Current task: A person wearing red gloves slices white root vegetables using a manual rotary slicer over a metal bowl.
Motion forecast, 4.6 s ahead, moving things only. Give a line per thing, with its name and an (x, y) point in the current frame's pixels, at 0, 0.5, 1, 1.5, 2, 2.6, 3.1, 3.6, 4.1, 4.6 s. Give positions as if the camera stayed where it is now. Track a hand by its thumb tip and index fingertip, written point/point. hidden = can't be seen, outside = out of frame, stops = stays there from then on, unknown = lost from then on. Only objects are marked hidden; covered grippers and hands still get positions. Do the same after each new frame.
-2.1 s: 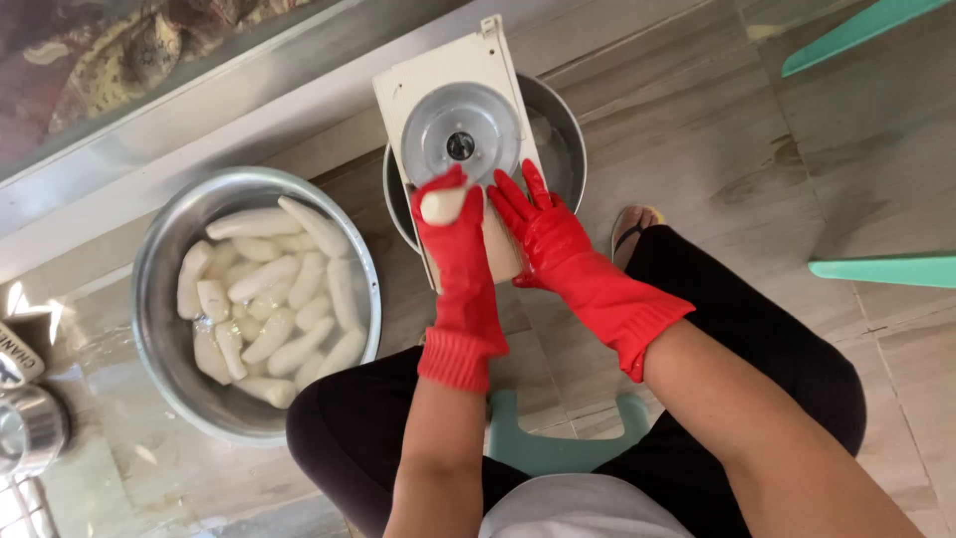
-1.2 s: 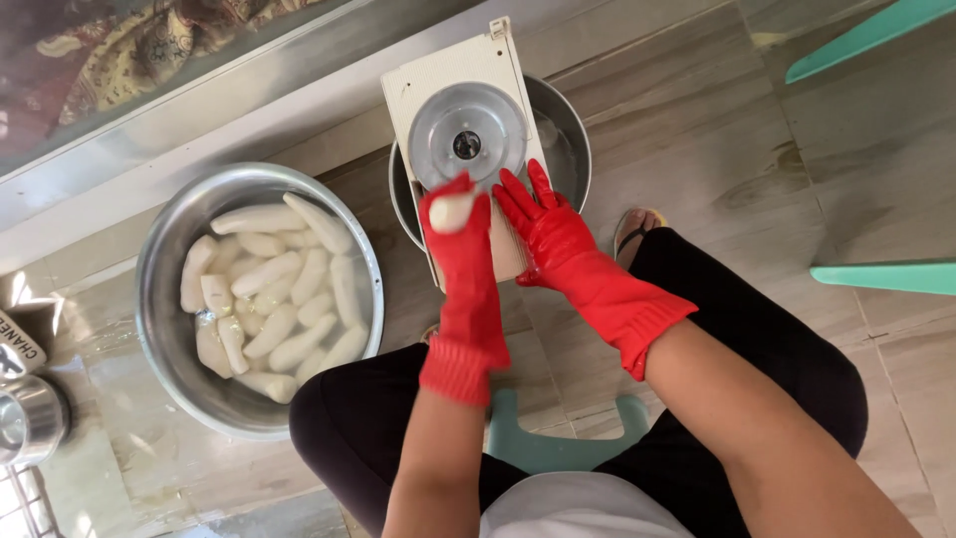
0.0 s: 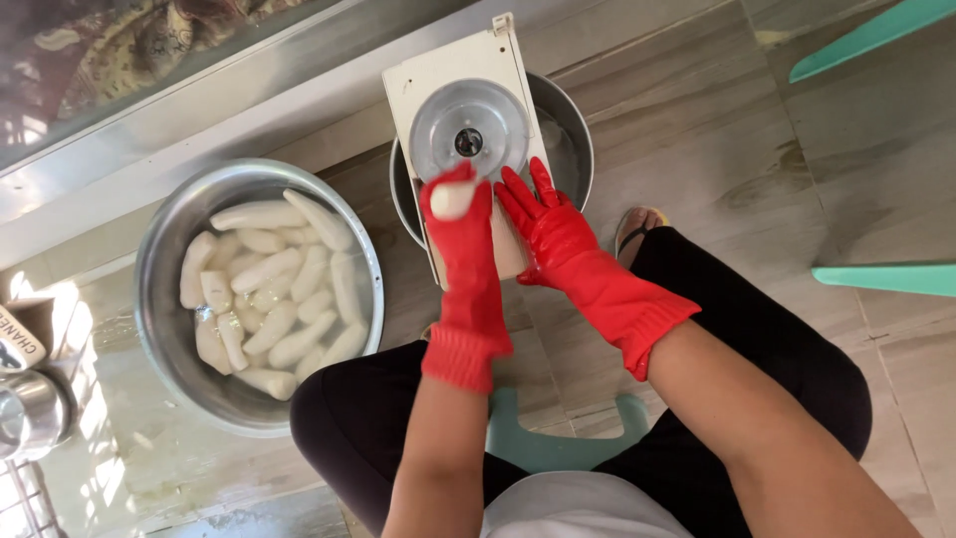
peeled white root vegetable: (451, 200) (451, 166) (450, 166) (451, 199) (461, 239) (459, 240) (455, 220) (452, 177) (453, 159) (451, 187)
left hand: (495, 187)/(464, 174) (491, 150)/(463, 142) (493, 150)/(461, 142) (492, 180)/(460, 173) (495, 221)/(472, 216) (496, 220)/(469, 216) (498, 206)/(464, 199) (495, 165)/(462, 156) (495, 145)/(465, 136) (492, 172)/(462, 163)

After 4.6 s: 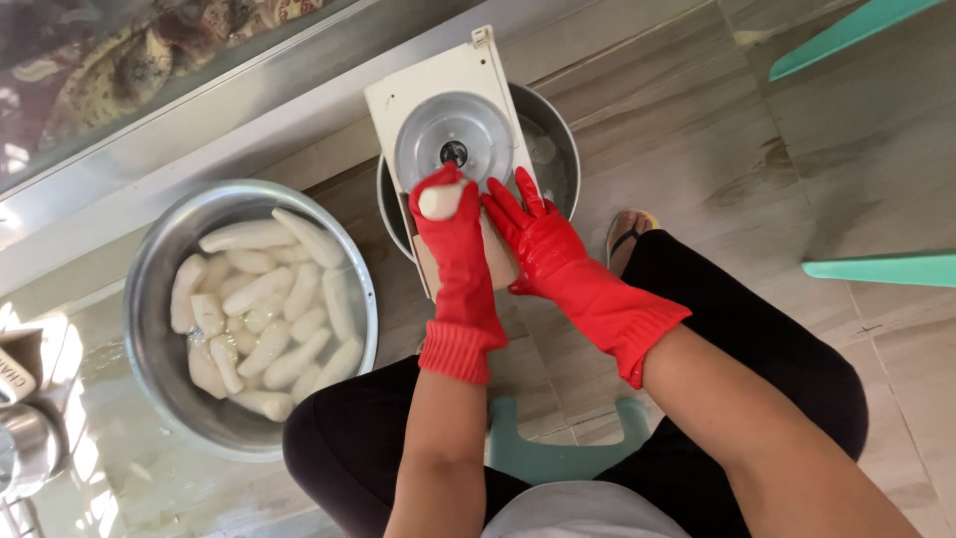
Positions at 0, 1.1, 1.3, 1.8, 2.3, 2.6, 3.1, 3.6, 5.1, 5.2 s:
peeled white root vegetable: (439, 202) (440, 205) (438, 179) (438, 184) (436, 203) (441, 223) (437, 187) (436, 177) (450, 248) (441, 219)
left hand: (479, 185)/(449, 178) (476, 187)/(444, 181) (467, 163)/(451, 155) (469, 165)/(441, 161) (473, 184)/(443, 179) (476, 204)/(445, 199) (470, 171)/(443, 164) (467, 158)/(445, 153) (478, 227)/(454, 225) (471, 201)/(445, 198)

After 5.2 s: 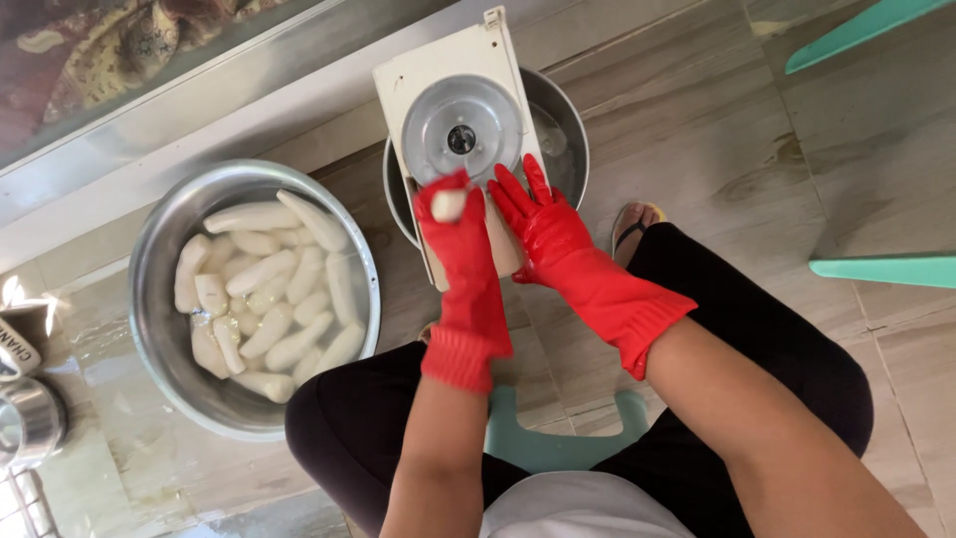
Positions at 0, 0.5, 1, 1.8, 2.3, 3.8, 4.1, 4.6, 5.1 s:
peeled white root vegetable: (448, 205) (458, 235) (454, 227) (445, 196) (456, 227) (450, 160) (460, 225) (441, 153) (458, 152)
left hand: (479, 188)/(453, 183) (488, 215)/(464, 211) (487, 208)/(459, 204) (478, 179)/(453, 174) (484, 208)/(457, 205) (484, 146)/(461, 139) (488, 208)/(465, 205) (471, 138)/(449, 131) (466, 155)/(457, 131)

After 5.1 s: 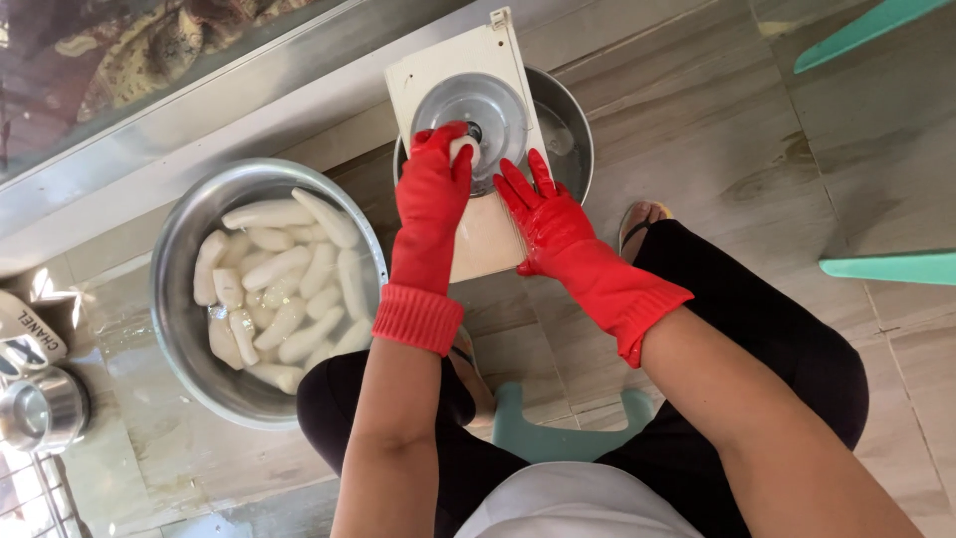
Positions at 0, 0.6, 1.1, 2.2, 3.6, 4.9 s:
peeled white root vegetable: (465, 151) (479, 213) (481, 166) (479, 164) (490, 218) (484, 188)
left hand: (472, 154)/(463, 130) (481, 229)/(473, 198) (475, 164)/(471, 151) (487, 192)/(478, 172) (488, 234)/(484, 216) (489, 225)/(483, 197)

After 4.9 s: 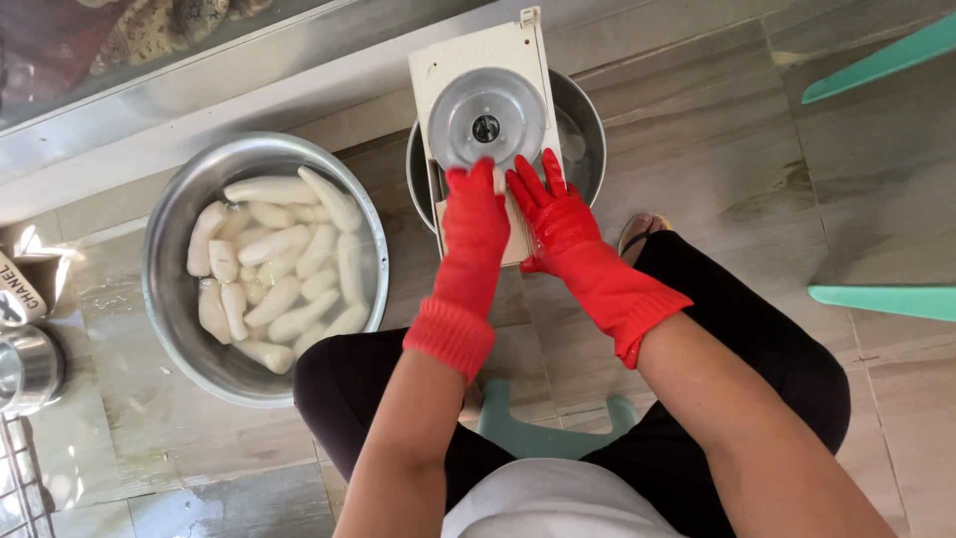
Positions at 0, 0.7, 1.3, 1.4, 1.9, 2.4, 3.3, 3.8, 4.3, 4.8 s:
peeled white root vegetable: (497, 179) (497, 151) (497, 148) (499, 167) (498, 153) (497, 154) (500, 201) (499, 200) (497, 180) (498, 156)
left hand: (498, 216)/(495, 188) (502, 203)/(498, 178) (489, 143)/(478, 146) (497, 179)/(490, 157) (496, 194)/(494, 168) (503, 208)/(495, 181) (498, 218)/(489, 189) (498, 221)/(488, 190) (498, 184)/(487, 170) (502, 203)/(493, 177)

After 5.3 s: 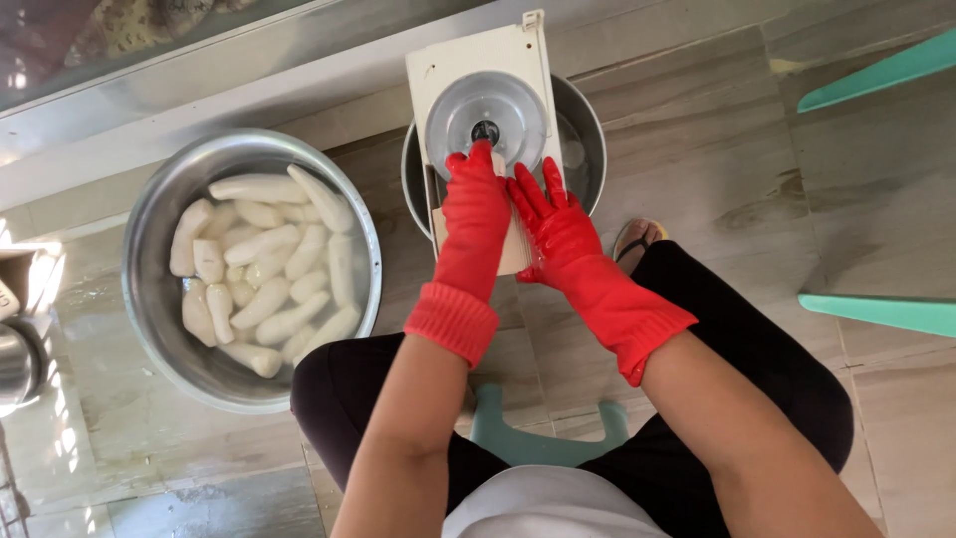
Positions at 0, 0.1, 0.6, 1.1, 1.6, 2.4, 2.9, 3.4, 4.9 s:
peeled white root vegetable: (497, 163) (500, 160) (499, 168) (500, 207) (498, 204) (499, 192) (496, 203) (498, 223) (498, 168)
left hand: (498, 173)/(486, 153) (494, 162)/(485, 151) (500, 190)/(483, 152) (501, 232)/(482, 196) (498, 230)/(483, 196) (504, 214)/(487, 181) (498, 224)/(479, 193) (498, 242)/(482, 210) (499, 189)/(484, 166)

